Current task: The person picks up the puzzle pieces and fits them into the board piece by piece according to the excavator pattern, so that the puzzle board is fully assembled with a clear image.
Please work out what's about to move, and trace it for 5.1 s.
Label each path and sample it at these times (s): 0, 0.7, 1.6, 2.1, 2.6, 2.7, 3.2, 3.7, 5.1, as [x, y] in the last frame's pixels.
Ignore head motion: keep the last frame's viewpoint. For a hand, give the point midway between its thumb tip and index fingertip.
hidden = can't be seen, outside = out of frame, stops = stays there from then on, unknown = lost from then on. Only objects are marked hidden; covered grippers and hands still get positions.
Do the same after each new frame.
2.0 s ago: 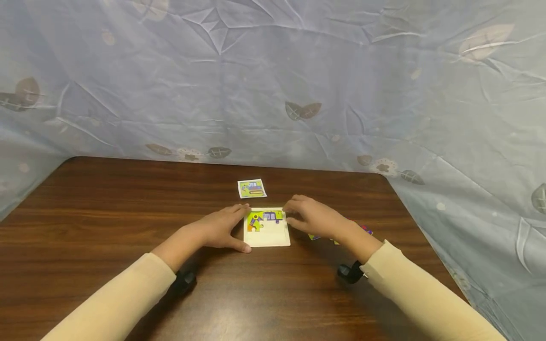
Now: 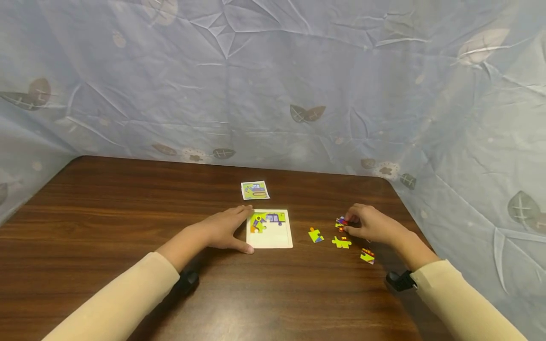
purple and red puzzle piece with orange tab: [341, 224] [299, 223] [270, 227] stops
right hand: [344, 226] [302, 225] [273, 228] [272, 229] [270, 231] [270, 231] [270, 231] [294, 221] [369, 240]

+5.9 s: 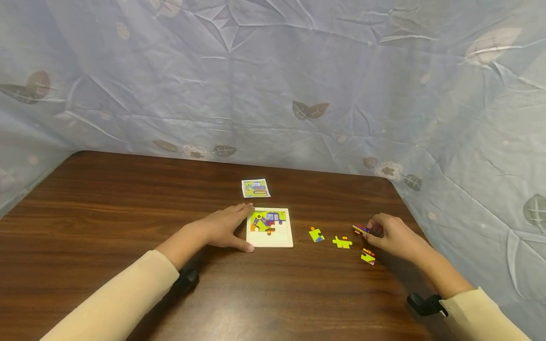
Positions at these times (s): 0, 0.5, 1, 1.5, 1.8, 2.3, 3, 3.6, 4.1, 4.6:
purple, red and yellow striped puzzle piece: [362, 231] [320, 228] [290, 228] [280, 225] stops
right hand: [364, 234] [326, 231] [295, 231] [284, 229] [284, 230] [284, 231] [281, 229] [286, 225] [317, 234] [320, 236]

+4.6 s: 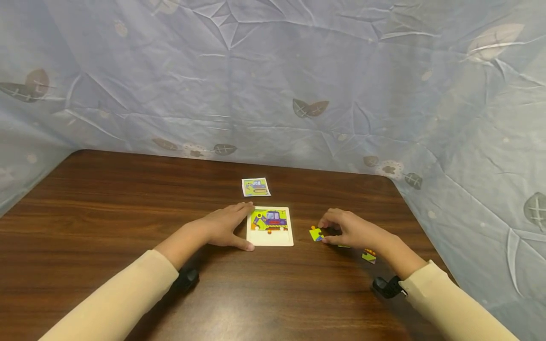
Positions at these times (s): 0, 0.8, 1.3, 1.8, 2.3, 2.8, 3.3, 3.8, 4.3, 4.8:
green puzzle piece with blue corner and orange tab: [317, 234] [316, 234] [314, 234] [293, 230] [265, 233] [257, 235] stops
right hand: [320, 235] [318, 236] [317, 236] [297, 233] [270, 234] [262, 235] [262, 236] [261, 238] [262, 240] [291, 228]

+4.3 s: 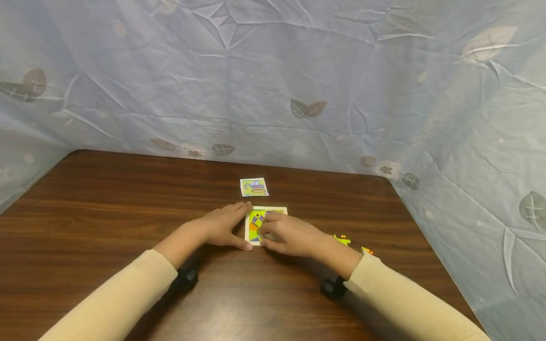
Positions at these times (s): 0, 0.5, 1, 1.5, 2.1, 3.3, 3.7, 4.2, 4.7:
lime green puzzle piece with side tabs: [342, 240] [342, 240] [342, 240] [341, 241] [340, 242] [329, 239] [311, 233] [279, 236] [268, 236]
right hand: [260, 240] [290, 228] [333, 236] [344, 242] [344, 243] [332, 241] [317, 234] [284, 238] [274, 237]

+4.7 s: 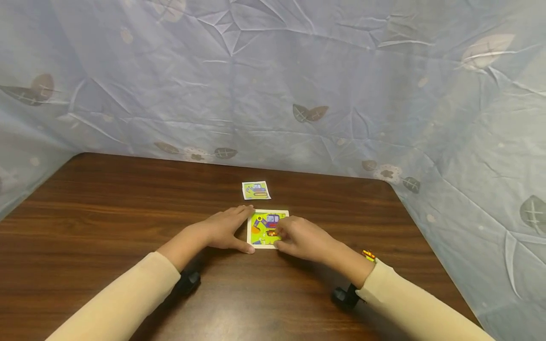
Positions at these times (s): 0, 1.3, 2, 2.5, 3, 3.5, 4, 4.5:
right hand: [276, 239] [269, 241] [270, 243] [268, 242] [271, 242] [317, 239] [362, 252] [370, 262]

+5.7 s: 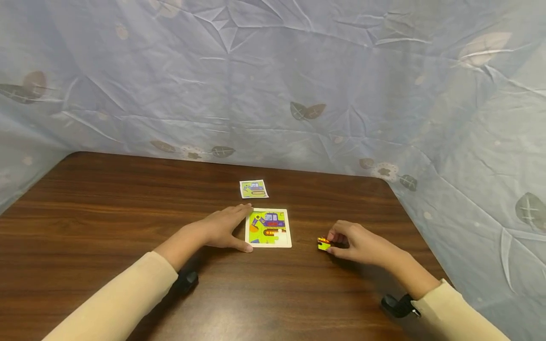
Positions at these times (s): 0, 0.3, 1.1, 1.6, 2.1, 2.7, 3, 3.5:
green puzzle piece with orange track pattern: [324, 244] [302, 240] [280, 237] stops
right hand: [328, 247] [306, 242] [285, 240] [284, 243] [285, 239] [280, 241] [280, 239] [281, 227]

